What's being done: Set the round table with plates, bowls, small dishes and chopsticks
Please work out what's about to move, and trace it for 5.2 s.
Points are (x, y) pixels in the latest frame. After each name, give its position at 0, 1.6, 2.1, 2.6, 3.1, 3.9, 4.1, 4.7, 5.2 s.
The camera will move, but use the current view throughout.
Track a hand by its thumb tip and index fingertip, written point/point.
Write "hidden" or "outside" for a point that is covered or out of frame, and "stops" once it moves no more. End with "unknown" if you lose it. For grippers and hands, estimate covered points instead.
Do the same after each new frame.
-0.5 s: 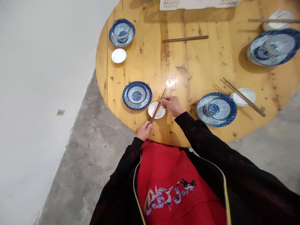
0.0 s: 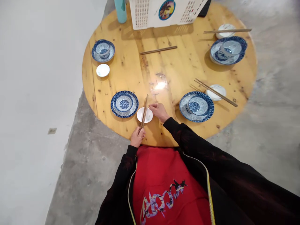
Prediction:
pair of brown wooden chopsticks: (144, 112) (141, 119) (141, 119) (143, 116) stops
left hand: (144, 129)/(143, 131) (130, 131)/(131, 133) (132, 131)/(133, 133) (147, 135)/(140, 127) (142, 131)/(140, 130) (143, 130)/(140, 130) (143, 130)/(140, 131) (142, 131)/(140, 131) (138, 132)/(135, 130)
right hand: (149, 108)/(148, 108) (152, 127)/(150, 126) unknown

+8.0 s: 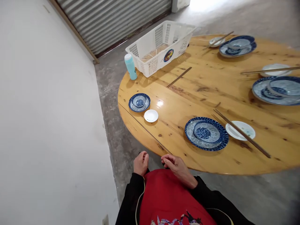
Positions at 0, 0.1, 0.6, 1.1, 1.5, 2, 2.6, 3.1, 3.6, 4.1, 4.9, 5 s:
pair of brown wooden chopsticks: (180, 77) (180, 77) (180, 77) (180, 77) (180, 77) (180, 77) (180, 77) (180, 77) (182, 75) (185, 76) (180, 85) (179, 86)
left hand: (146, 155)/(148, 155) (140, 147)/(142, 148) (130, 130)/(132, 131) (130, 128)/(131, 129) (136, 121)/(135, 123) (130, 108)/(130, 112) (133, 106)/(132, 109) (134, 104)/(134, 108) (134, 105)/(136, 107) stops
right hand: (163, 159)/(161, 162) (157, 155)/(155, 158) (139, 151)/(137, 152) (164, 138)/(163, 140) (178, 134)/(176, 137) (162, 131)/(161, 134) (157, 103)/(158, 107) (161, 93)/(162, 94) (172, 84)/(171, 86) (174, 85)/(176, 85) unknown

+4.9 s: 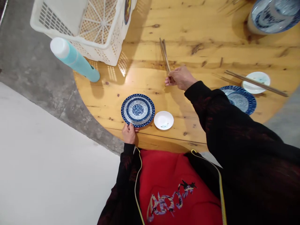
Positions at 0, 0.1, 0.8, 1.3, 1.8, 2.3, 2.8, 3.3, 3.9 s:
pair of brown wooden chopsticks: (167, 60) (168, 63) (180, 84) (181, 146) (173, 126) (169, 128) (166, 121) (165, 120) (169, 122)
left hand: (132, 122)/(133, 124) (132, 122)/(133, 124) (130, 123)/(132, 126) (165, 144)/(161, 136) (163, 139)/(163, 143) (164, 139)/(164, 142) (159, 137)/(159, 139) (159, 135)/(158, 139) (165, 159)/(162, 162)

